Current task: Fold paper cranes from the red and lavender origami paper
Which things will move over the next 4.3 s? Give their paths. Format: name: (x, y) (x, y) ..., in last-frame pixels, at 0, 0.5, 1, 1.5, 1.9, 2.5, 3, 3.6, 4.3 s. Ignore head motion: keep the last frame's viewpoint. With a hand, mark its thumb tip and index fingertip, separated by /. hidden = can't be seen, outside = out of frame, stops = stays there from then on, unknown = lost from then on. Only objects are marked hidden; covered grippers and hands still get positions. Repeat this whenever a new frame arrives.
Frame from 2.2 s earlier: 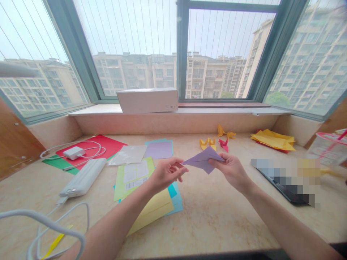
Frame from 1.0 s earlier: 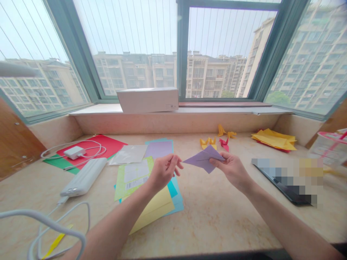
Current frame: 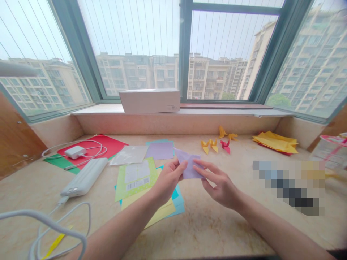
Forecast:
folded lavender origami paper: (189, 165) (189, 170) (192, 165) (194, 169) (194, 174) (192, 176) (194, 177) (190, 169) (189, 176)
left hand: (190, 161)/(196, 161) (191, 163)/(194, 165) (193, 167)/(200, 165) (198, 172)/(200, 175) (196, 173)/(199, 178) (197, 178)/(198, 181) (198, 178)/(199, 165) (188, 165)/(184, 152) (193, 174)/(190, 165)
right hand: (204, 179)/(193, 168) (198, 187)/(192, 174) (201, 179)/(195, 169) (202, 176)/(198, 179) (202, 176)/(200, 175) (201, 179)/(192, 167) (202, 179)/(193, 171) (196, 184)/(190, 169) (201, 185)/(194, 185)

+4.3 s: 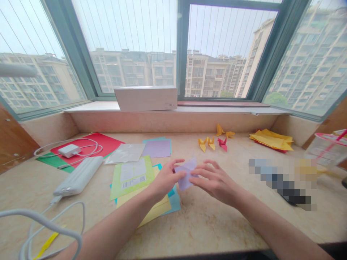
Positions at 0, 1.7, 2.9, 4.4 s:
folded lavender origami paper: (185, 174) (191, 182) (188, 180) (192, 179)
left hand: (189, 172)/(186, 163) (182, 193)/(191, 194) (180, 197)/(184, 203) (179, 197)/(189, 201)
right hand: (197, 183)/(190, 183) (196, 181)/(196, 181) (189, 193)/(190, 195) (199, 180)/(197, 179)

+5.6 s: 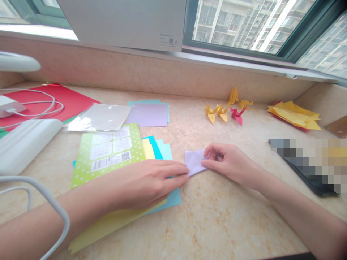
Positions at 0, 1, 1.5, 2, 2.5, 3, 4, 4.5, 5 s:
folded lavender origami paper: (196, 162) (196, 161) (198, 161) (194, 162) (195, 164) (195, 155) (194, 168) (195, 170) (194, 174)
right hand: (203, 163)/(205, 163) (204, 162)/(205, 161) (217, 166)/(198, 165) (216, 172)/(197, 169) (211, 173)/(198, 173) (198, 161)/(196, 160) (201, 157)/(201, 157) (200, 158)/(192, 156) (191, 163)/(192, 168)

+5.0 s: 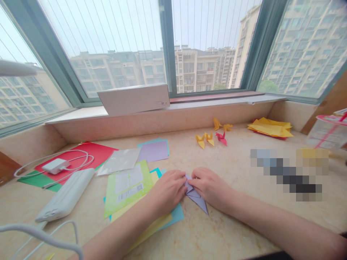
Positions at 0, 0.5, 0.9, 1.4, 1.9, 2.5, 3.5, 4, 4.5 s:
folded lavender origami paper: (195, 194) (195, 195) (196, 195) (197, 196) (197, 196) (198, 185) (191, 164) (195, 186) (186, 188)
left hand: (186, 187)/(188, 186) (187, 188)/(192, 180) (187, 188)/(194, 184) (189, 190)/(196, 189) (192, 204)/(198, 188) (192, 198)/(197, 184) (197, 181)/(198, 181) (191, 174)/(191, 171) (188, 172)/(188, 164)
right hand: (191, 185)/(193, 190) (194, 195)/(191, 200) (199, 197)/(193, 202) (201, 195)/(193, 197) (198, 191)/(193, 193) (196, 176)/(194, 179) (195, 169)/(190, 164) (201, 180)/(192, 177) (200, 182)/(186, 182)

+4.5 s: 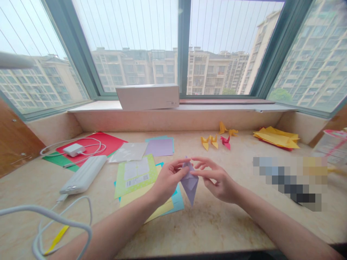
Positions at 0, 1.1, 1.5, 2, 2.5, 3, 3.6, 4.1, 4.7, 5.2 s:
folded lavender origami paper: (189, 181) (189, 178) (198, 180) (198, 177) (200, 175) (200, 173) (201, 179) (197, 185) (194, 159) (194, 169)
left hand: (192, 167)/(192, 161) (189, 163)/(189, 167) (192, 166)/(192, 168) (193, 173)/(189, 173) (191, 166)/(189, 173) (192, 171)/(189, 176) (194, 182)/(194, 189) (198, 189)/(192, 191) (195, 169)/(198, 170) (202, 177)/(202, 175)
right hand: (202, 177)/(190, 175) (197, 177)/(186, 163) (197, 172)/(189, 163) (196, 170)/(194, 176) (196, 172)/(195, 172) (198, 177)/(195, 170) (202, 178)/(199, 180) (202, 183)/(197, 185) (198, 167)/(199, 156) (198, 172)/(195, 168)

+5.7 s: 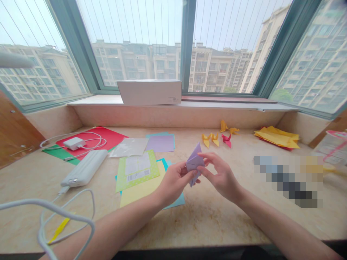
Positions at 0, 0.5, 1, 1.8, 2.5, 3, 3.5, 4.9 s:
left hand: (201, 171)/(202, 168) (198, 171)/(203, 173) (198, 171)/(194, 163) (198, 170)/(198, 159) (199, 168)/(199, 168) (191, 162)/(200, 169) (194, 164)/(199, 168) (202, 172)/(203, 179)
right hand: (200, 168)/(198, 157) (201, 165)/(198, 162) (195, 171)/(189, 162) (196, 169)/(195, 156) (199, 168)/(196, 168) (203, 170)/(195, 167) (201, 169)/(197, 165) (200, 165)/(199, 174)

